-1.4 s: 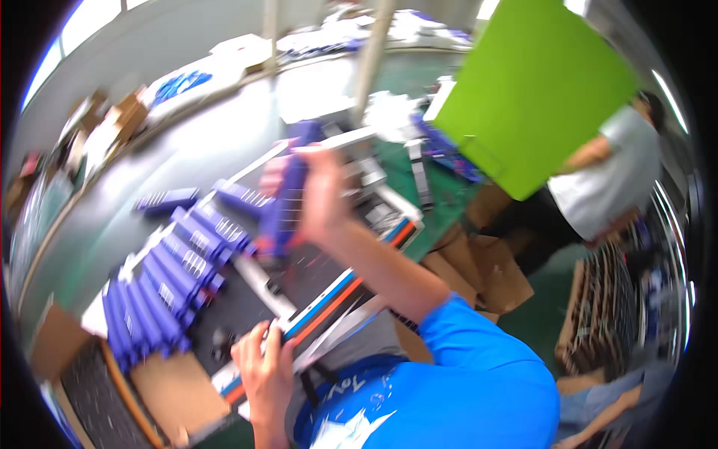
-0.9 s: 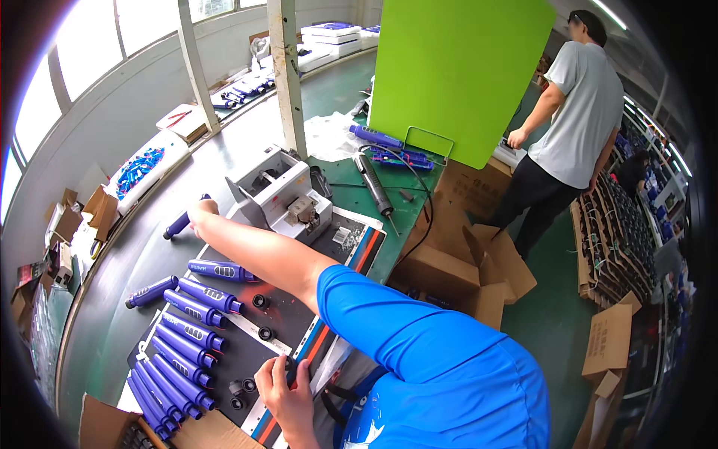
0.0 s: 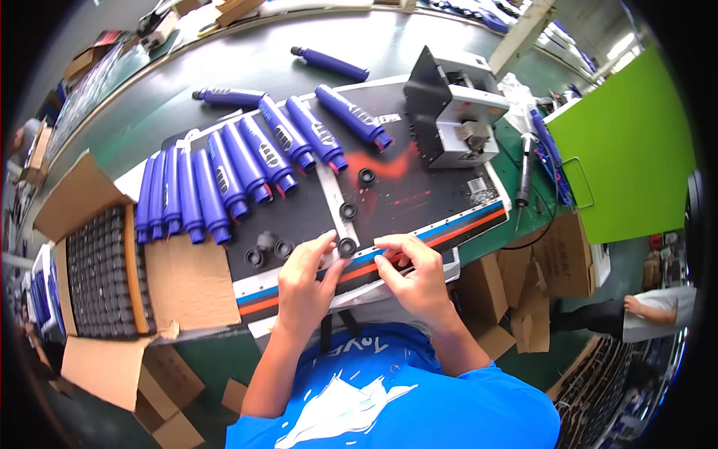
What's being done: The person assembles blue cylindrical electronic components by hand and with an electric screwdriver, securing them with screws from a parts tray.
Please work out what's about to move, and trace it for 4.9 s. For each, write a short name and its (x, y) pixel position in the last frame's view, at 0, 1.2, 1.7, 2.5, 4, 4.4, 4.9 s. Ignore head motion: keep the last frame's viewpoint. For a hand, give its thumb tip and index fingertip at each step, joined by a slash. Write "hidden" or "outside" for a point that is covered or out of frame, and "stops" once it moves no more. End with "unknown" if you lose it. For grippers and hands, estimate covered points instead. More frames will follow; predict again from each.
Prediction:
blue cylindrical tube: (351, 116) (351, 116) (351, 116) (396, 167) (479, 211) (434, 200) (437, 211)
black round end cap: (347, 247) (347, 247) (347, 247) hidden (385, 226) (372, 230) hidden
left hand: (343, 262)/(331, 233) (354, 262)/(343, 238) (357, 257)/(341, 235) (372, 262)/(361, 238) (383, 243)/(390, 196) (381, 242)/(379, 187) (390, 239)/(391, 186)
right hand: (381, 259)/(380, 241) (367, 255)/(378, 247) (483, 78)/(482, 65) (395, 196)/(392, 155) (465, 205)/(480, 195) (401, 209)/(418, 192) (408, 234)/(416, 219)

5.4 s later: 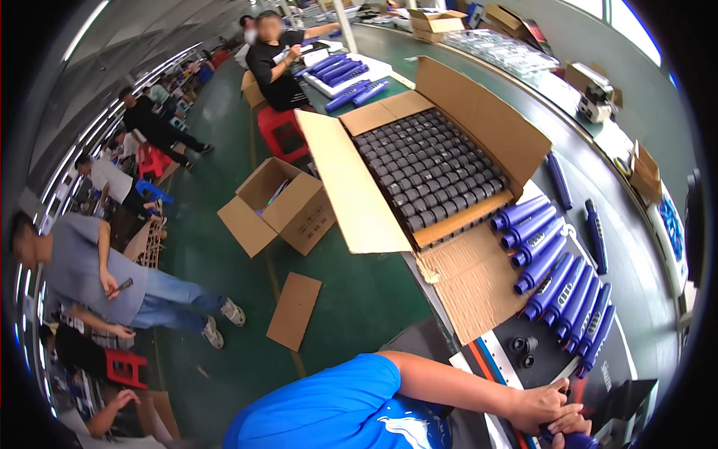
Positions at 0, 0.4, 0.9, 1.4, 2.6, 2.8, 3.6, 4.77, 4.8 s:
blue cylindrical tube: (572, 441) (565, 440) outside (570, 388) (626, 428) (658, 287) (638, 289) stops
blue cylindrical tube: (598, 340) (598, 340) (598, 340) (598, 340) (598, 340) (598, 340) (625, 383) (552, 444) (551, 448)
black round end cap: hidden hidden hidden hidden (586, 405) (639, 239) (606, 196) stops
left hand: (537, 433)/(577, 406) (541, 429)/(575, 412) (526, 423)/(566, 408) (532, 405)/(542, 395) (522, 409)/(542, 401) (523, 409)/(542, 400) (522, 406)/(544, 393) (520, 414)/(532, 410) (518, 416)/(530, 414)
right hand: outside/(570, 433) (590, 446)/(590, 438) (568, 441)/(572, 434) (580, 417)/(579, 412) unknown

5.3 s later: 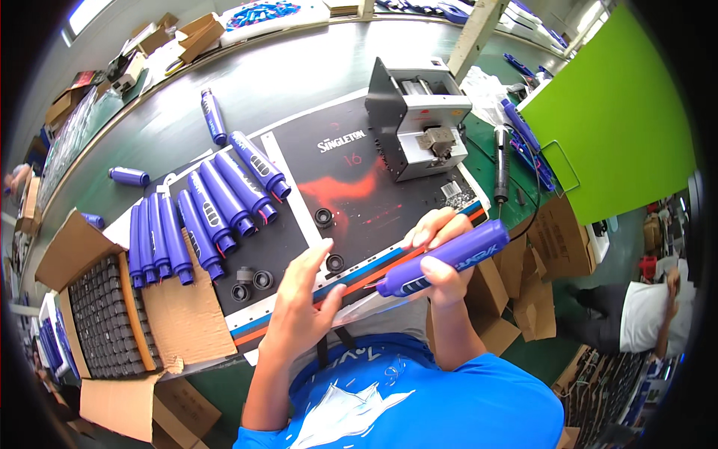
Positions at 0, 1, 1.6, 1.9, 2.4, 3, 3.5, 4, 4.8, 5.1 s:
blue cylindrical tube: (443, 260) (336, 247) (304, 260) (288, 276) (275, 265) (308, 315) (298, 315) (357, 273) (255, 100) (216, 125)
black round end cap: (334, 263) (323, 262) (316, 265) (313, 267) hidden hidden hidden (294, 295) (235, 83) (180, 131)
left hand: (335, 281)/(331, 247) (346, 273)/(322, 225) (344, 270)/(326, 231) (346, 273)/(330, 232) (349, 271)/(323, 223) (351, 262)/(322, 212) (353, 252)/(328, 208) (342, 272)/(329, 233) (346, 273)/(345, 258) (345, 273)/(345, 260)
right hand: (421, 264)/(439, 244) (345, 263)/(343, 247) (343, 245)/(325, 201) (324, 214)/(335, 242) (310, 227)/(329, 246) (338, 165)/(355, 186) (343, 165)/(363, 185) (421, 211)/(422, 205) (287, 102)/(292, 106) (251, 159)/(273, 134)

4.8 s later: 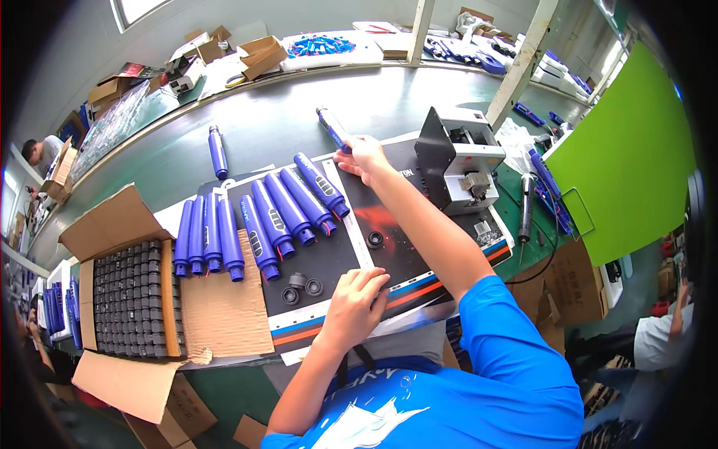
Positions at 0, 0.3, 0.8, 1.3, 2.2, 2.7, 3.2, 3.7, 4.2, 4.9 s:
blue cylindrical tube: (333, 129) (208, 172) stops
blue cylindrical tube: (322, 185) (317, 185) (434, 239) (455, 260) (487, 254) (426, 260) (427, 267) (416, 276) (416, 251) (402, 277)
black round end cap: (321, 111) (180, 172) stops
black round end cap: (375, 239) (375, 239) (375, 239) (375, 239) (393, 278) (392, 278) (397, 278) (391, 277) (384, 277) hidden
left hand: (386, 293)/(387, 278) (384, 292)/(387, 280) (396, 294)/(390, 275) (407, 315)/(405, 303) (394, 291)/(394, 252) (401, 291)/(401, 258) (402, 289)/(402, 259) (402, 293)/(405, 267) (406, 286)/(402, 266) (413, 285)/(406, 269)
right hand: (345, 135)/(348, 140) (309, 181)/(330, 162) (418, 258)/(426, 232) (431, 276)/(456, 248) (476, 253)/(486, 240) (406, 262)/(422, 248) (412, 274)/(426, 260) (395, 285)/(403, 274) (400, 262)/(408, 249) (409, 219)/(413, 254)

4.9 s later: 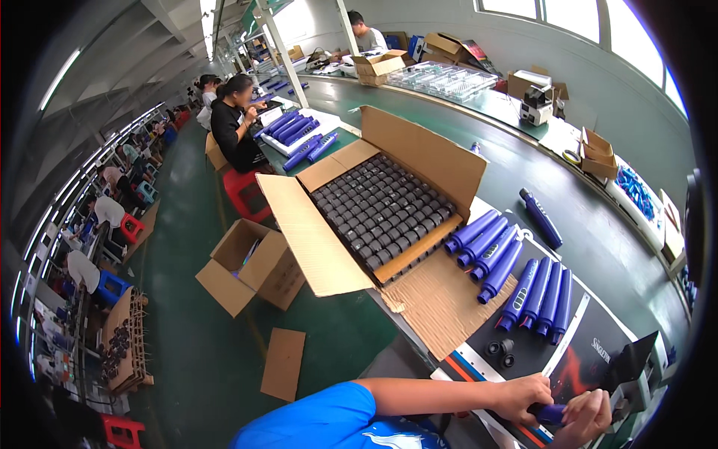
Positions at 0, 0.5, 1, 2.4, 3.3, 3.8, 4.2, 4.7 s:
blue cylindrical tube: (555, 414) (555, 424) (559, 434) (576, 260) stops
blue cylindrical tube: (562, 304) (562, 304) (562, 304) (565, 327) (574, 434) (573, 444) (580, 413) (560, 414)
black round end cap: hidden hidden (542, 415) (573, 227) stops
black round end cap: (507, 360) (507, 360) (507, 360) (507, 360) (507, 360) (507, 360) (531, 406) hidden
left hand: (529, 426)/(539, 413) (528, 427)/(546, 412) (532, 417)/(546, 408) (491, 369)/(509, 359) (511, 431)/(532, 409) (522, 418)/(531, 410) (517, 417)/(540, 397) (516, 417)/(535, 402)
right hand: (600, 388)/(576, 408) (605, 413)/(590, 427) (571, 448)/(591, 437) (562, 324)/(556, 330) (560, 422)/(571, 425) (565, 430)/(573, 439) (565, 401)/(578, 407) (536, 396)/(559, 401)

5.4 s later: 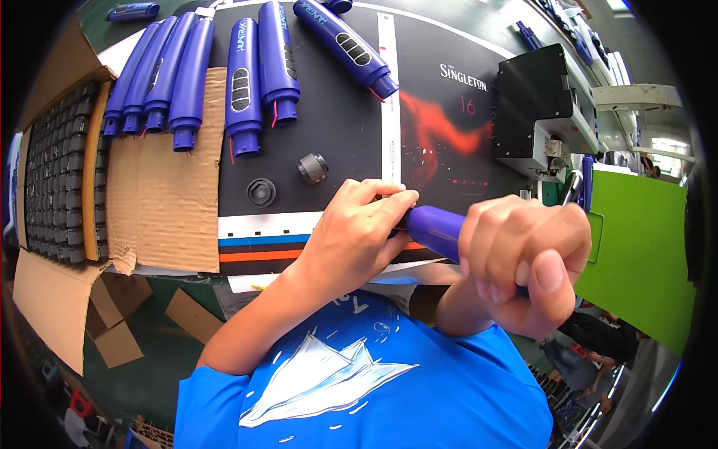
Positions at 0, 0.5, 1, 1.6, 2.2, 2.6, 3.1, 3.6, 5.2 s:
blue cylindrical tube: (449, 236) (466, 287) (494, 277) outside outside stops
blue cylindrical tube: (346, 46) (346, 46) (346, 46) (346, 46) (518, 215) (487, 277) (543, 259) (570, 270) (527, 257)
black round end cap: hidden (401, 231) (419, 231) outside outside stops
black round end cap: (313, 168) (313, 168) (313, 168) (313, 168) (313, 168) (313, 168) hidden hidden (381, 212)
left hand: (402, 237)/(414, 196) (400, 227)/(411, 189) (390, 216)/(401, 177) (392, 225)/(399, 209) (395, 239)/(393, 209) (377, 249)/(384, 241) (312, 216)/(323, 197) (335, 186)/(353, 162) (373, 225)/(375, 200)
right hand: (537, 262)/(523, 270) (515, 204)/(502, 235) (491, 241)/(485, 227) (419, 10)/(426, 10) (435, 213)/(449, 179) (404, 250)/(444, 234) (452, 230)/(469, 222) (541, 244)/(510, 230) (514, 235)/(486, 222)

